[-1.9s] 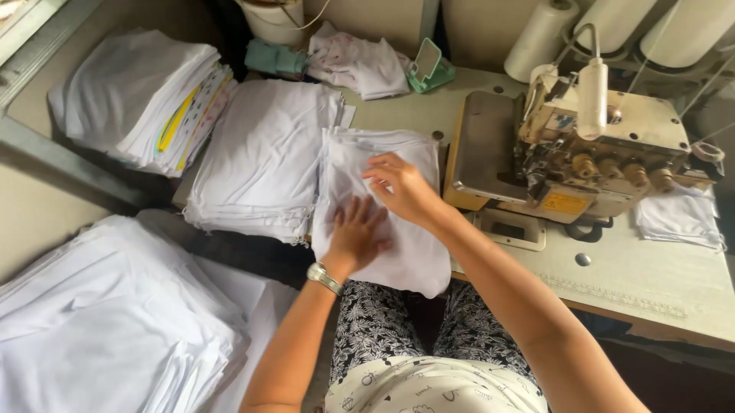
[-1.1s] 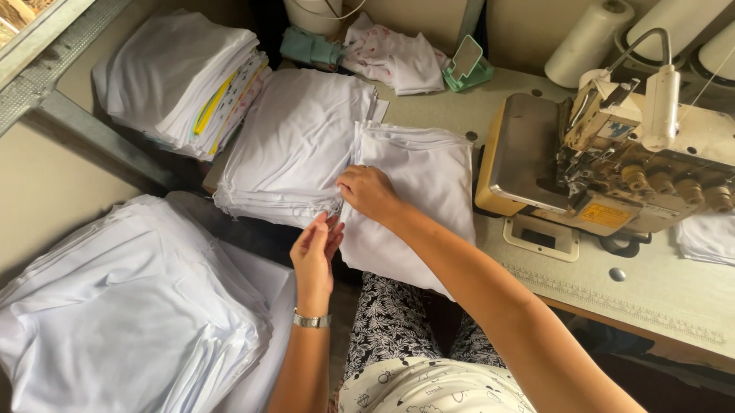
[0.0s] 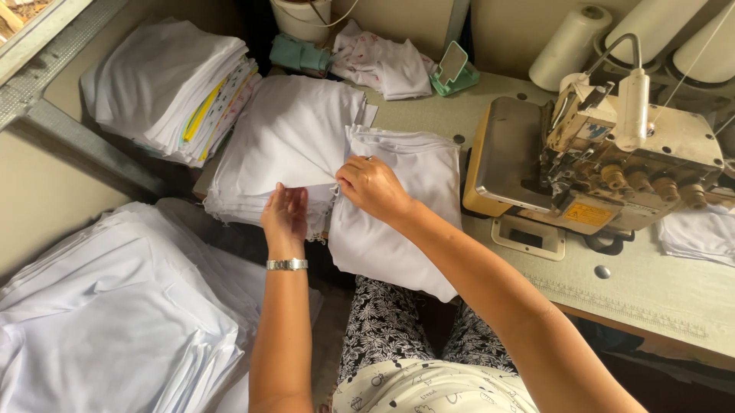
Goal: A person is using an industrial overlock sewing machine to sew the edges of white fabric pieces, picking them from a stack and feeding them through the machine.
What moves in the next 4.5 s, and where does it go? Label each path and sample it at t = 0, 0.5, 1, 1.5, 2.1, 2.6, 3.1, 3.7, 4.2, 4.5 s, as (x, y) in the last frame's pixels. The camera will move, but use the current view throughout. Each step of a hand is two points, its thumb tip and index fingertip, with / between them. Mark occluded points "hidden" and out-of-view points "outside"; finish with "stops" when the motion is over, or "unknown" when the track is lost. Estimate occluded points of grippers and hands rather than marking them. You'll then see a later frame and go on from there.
white fabric piece: (289, 138) (313, 154) (422, 240) (612, 300) (529, 245) (501, 216) (511, 213) (514, 209) (510, 201) (498, 198)
left hand: (280, 184)/(285, 188) (394, 207)/(384, 209) (370, 225)/(373, 224) (449, 253)/(438, 266) (567, 150)/(560, 163) (512, 161)/(527, 155) (530, 219)/(532, 200) (548, 204)/(543, 165) (521, 162)/(527, 154) (469, 191)/(467, 185)
right hand: (342, 178)/(346, 184) (398, 201)/(398, 181) (471, 264)/(456, 264) (686, 319)/(664, 306) (549, 282)/(528, 270) (537, 226)/(568, 189) (550, 230)/(578, 197) (547, 223)/(581, 194) (540, 223)/(582, 196) (534, 223)/(569, 205)

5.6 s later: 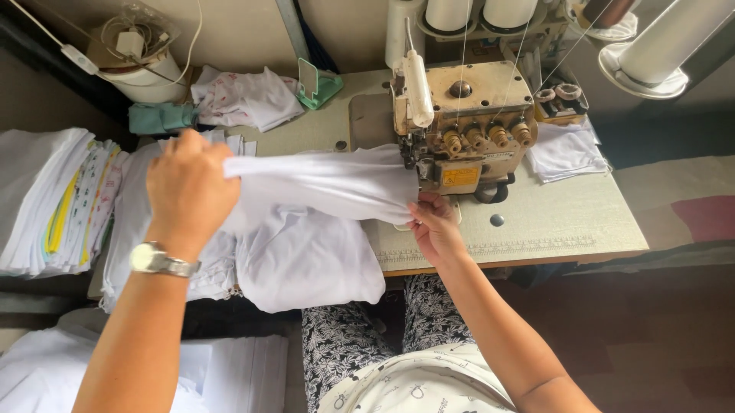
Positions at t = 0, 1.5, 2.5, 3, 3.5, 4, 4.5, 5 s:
white fabric piece: (327, 186) (326, 203) (336, 204) (342, 205) (342, 202) (341, 204) (336, 207) (331, 209)
left hand: (223, 164)/(221, 165) (256, 191)/(253, 195) (262, 186)/(259, 209) (264, 190)/(258, 212) (270, 192)/(266, 213) (272, 190)/(269, 214) (264, 198)/(272, 215) (276, 193)/(284, 207)
right hand: (409, 205)/(420, 196) (405, 234)/(402, 233) (404, 228)/(402, 228) (405, 225)/(405, 226) (403, 222)/(404, 222) (403, 215)/(406, 217) (404, 214)/(409, 214) (407, 212)/(414, 215)

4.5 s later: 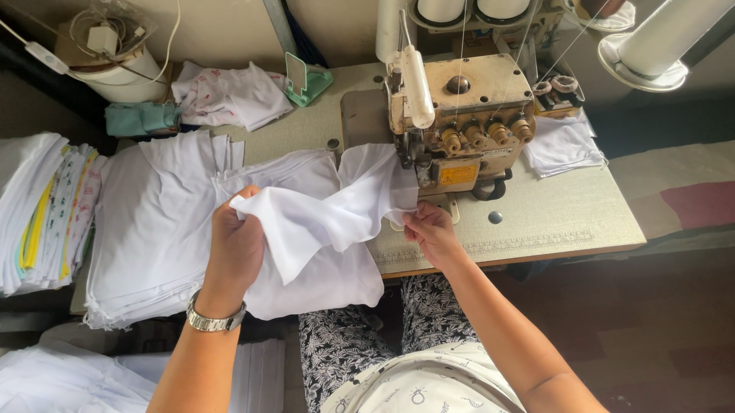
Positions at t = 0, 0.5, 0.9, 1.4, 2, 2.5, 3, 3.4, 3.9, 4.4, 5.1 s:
white fabric piece: (333, 212) (328, 215) (328, 223) (328, 220) (332, 211) (340, 213) (344, 210) (341, 206) (342, 204) (345, 204) (348, 207)
left hand: (258, 207)/(267, 226) (271, 202)/(280, 218) (272, 210)/(276, 232) (251, 252)/(258, 218) (262, 235)/(265, 236) (253, 226)/(259, 228) (259, 217)/(264, 219) (265, 210)/(269, 212) (268, 202)/(277, 208) (275, 207)/(280, 213) (280, 212)/(285, 221)

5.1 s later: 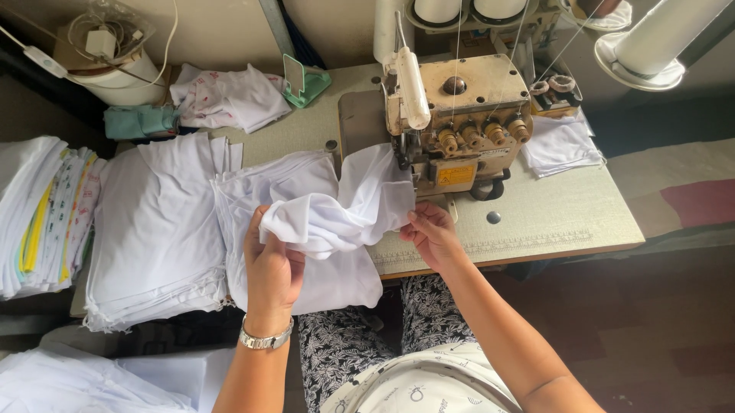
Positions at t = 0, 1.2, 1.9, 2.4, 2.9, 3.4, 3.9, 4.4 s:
white fabric piece: (345, 209) (344, 209) (321, 201) (321, 235) (361, 266) (419, 247) (414, 261) (382, 284)
left hand: (276, 215)/(282, 224) (275, 226)/(278, 229) (281, 245)/(270, 232) (262, 281)/(265, 284) (339, 327)/(342, 326) (402, 294)/(406, 293) (407, 242)/(382, 193) (362, 259)/(363, 266)
right hand: (410, 214)/(409, 212) (391, 223)/(388, 202) (377, 201)/(374, 172) (373, 217)/(365, 184) (387, 218)/(384, 188) (426, 178)/(421, 172) (416, 212)/(423, 190) (417, 335)/(443, 322)

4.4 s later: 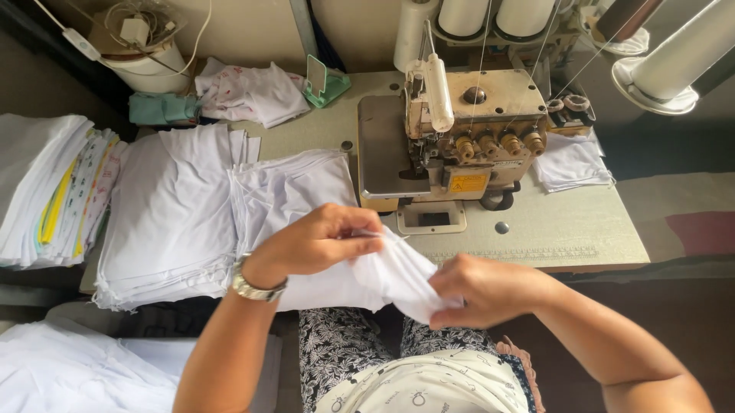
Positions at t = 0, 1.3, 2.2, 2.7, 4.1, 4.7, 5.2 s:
white fabric piece: (396, 273) (366, 251) (277, 262) (298, 226) (290, 210) stops
white fabric piece: (170, 209) (170, 209) (170, 209) (170, 209) (162, 215) (255, 227) (411, 240)
left hand: (380, 246)/(381, 253) (269, 256)/(264, 263) (169, 200)/(165, 194) (294, 268)/(291, 247) (251, 223)/(236, 235) (164, 222)/(142, 232) (292, 244)/(270, 259)
right hand: (426, 326)/(451, 315) (470, 215)/(461, 209) (343, 169)/(340, 169) (237, 216)/(226, 215) (235, 217)/(229, 202) (350, 221)/(337, 232) (558, 187)/(533, 189)

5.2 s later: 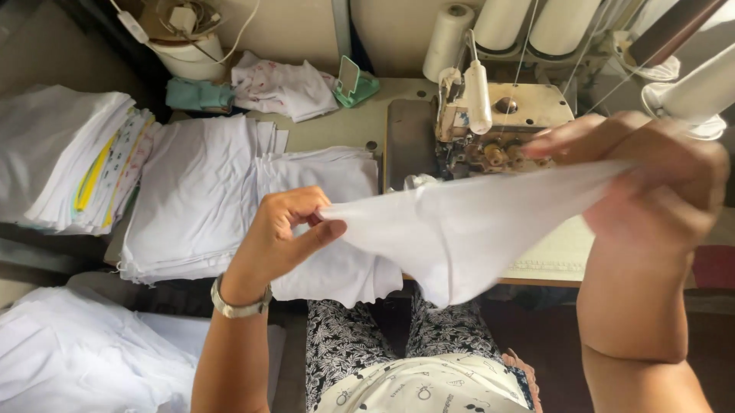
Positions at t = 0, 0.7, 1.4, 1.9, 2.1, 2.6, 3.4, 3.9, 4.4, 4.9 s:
white fabric piece: (459, 229) (391, 221) (414, 207) (421, 199) (421, 199) (415, 200) (407, 199) (394, 190) (374, 196) (374, 198)
left hand: (344, 223)/(319, 237) (408, 163)/(410, 167) (441, 210)/(439, 191) (454, 195)/(438, 149) (448, 194)/(439, 148) (443, 192)/(438, 148) (371, 194)/(368, 187) (336, 161)/(339, 163) (265, 217)/(267, 207) (288, 188)/(296, 186)
right hand: (616, 184)/(592, 185) (435, 213)/(430, 194) (465, 205)/(480, 172) (464, 200)/(482, 168) (459, 201)/(480, 169) (448, 208)/(474, 188) (447, 210)/(455, 205) (444, 212)/(443, 207) (447, 213)/(446, 213) (439, 229)/(438, 230)

